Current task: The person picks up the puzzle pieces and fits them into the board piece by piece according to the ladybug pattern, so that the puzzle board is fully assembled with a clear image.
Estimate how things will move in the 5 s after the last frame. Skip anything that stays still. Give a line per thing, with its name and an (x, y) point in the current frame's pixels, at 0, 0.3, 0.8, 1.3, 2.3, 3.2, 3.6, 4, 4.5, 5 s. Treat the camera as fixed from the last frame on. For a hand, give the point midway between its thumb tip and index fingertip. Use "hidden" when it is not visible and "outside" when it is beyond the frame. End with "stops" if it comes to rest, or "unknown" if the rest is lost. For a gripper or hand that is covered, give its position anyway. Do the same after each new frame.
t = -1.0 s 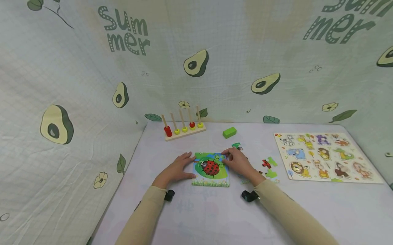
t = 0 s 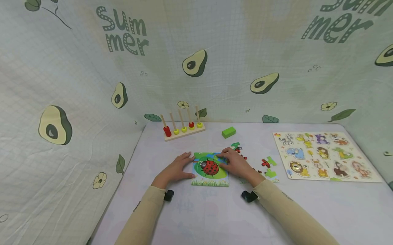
right hand: (219, 162) (219, 162) (219, 162) (221, 160) (238, 159) (248, 161) (248, 161) (248, 158) (242, 149) (239, 146)

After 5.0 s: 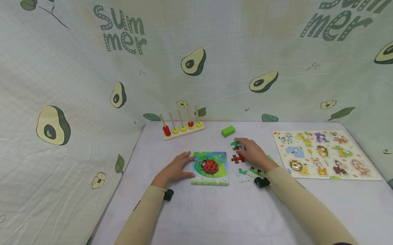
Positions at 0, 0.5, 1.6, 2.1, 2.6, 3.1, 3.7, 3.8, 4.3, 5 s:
green ladybug-head puzzle piece: (236, 146) (236, 145) (236, 146) (236, 149) (232, 154) (228, 157) (217, 160) (215, 160) (204, 164) (200, 165)
right hand: (238, 145) (238, 146) (240, 144) (240, 147) (238, 151) (234, 157) (222, 160) (220, 161) (209, 166) (203, 166)

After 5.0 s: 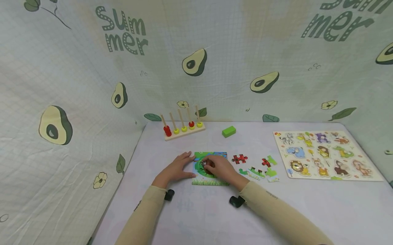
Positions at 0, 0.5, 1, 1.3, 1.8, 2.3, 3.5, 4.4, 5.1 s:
right hand: (204, 166) (203, 169) (201, 169) (200, 171) (200, 171) (200, 170) (201, 170) (212, 169) (233, 162)

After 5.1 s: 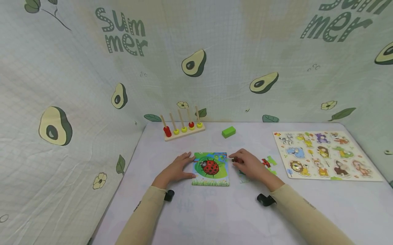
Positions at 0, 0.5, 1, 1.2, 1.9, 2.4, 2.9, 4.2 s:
red spotted puzzle piece: (235, 160) (239, 160) (240, 158) (240, 158) (240, 158) (238, 158) (234, 158) (211, 165)
right hand: (233, 162) (243, 159) (243, 160) (242, 160) (241, 156) (240, 155) (237, 155) (212, 162)

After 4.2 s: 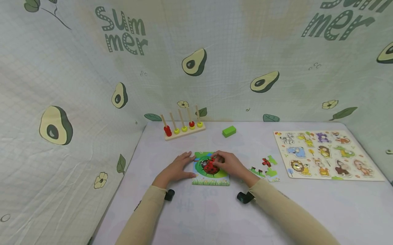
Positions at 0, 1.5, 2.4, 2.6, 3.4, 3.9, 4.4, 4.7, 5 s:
right hand: (213, 162) (210, 170) (211, 170) (210, 170) (216, 168) (227, 167) (244, 165) (255, 164) (264, 163)

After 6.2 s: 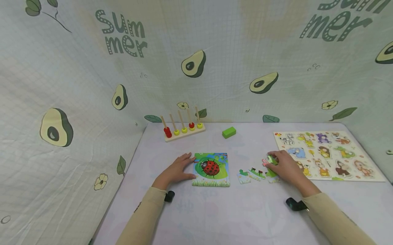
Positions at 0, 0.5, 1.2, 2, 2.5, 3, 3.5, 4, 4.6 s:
red and light green puzzle piece: (269, 161) (270, 162) (267, 161) (253, 165) (242, 167) (230, 168) (222, 167) stops
right hand: (270, 161) (273, 161) (274, 160) (259, 164) (248, 166) (235, 167) (227, 167) (223, 168) (220, 172)

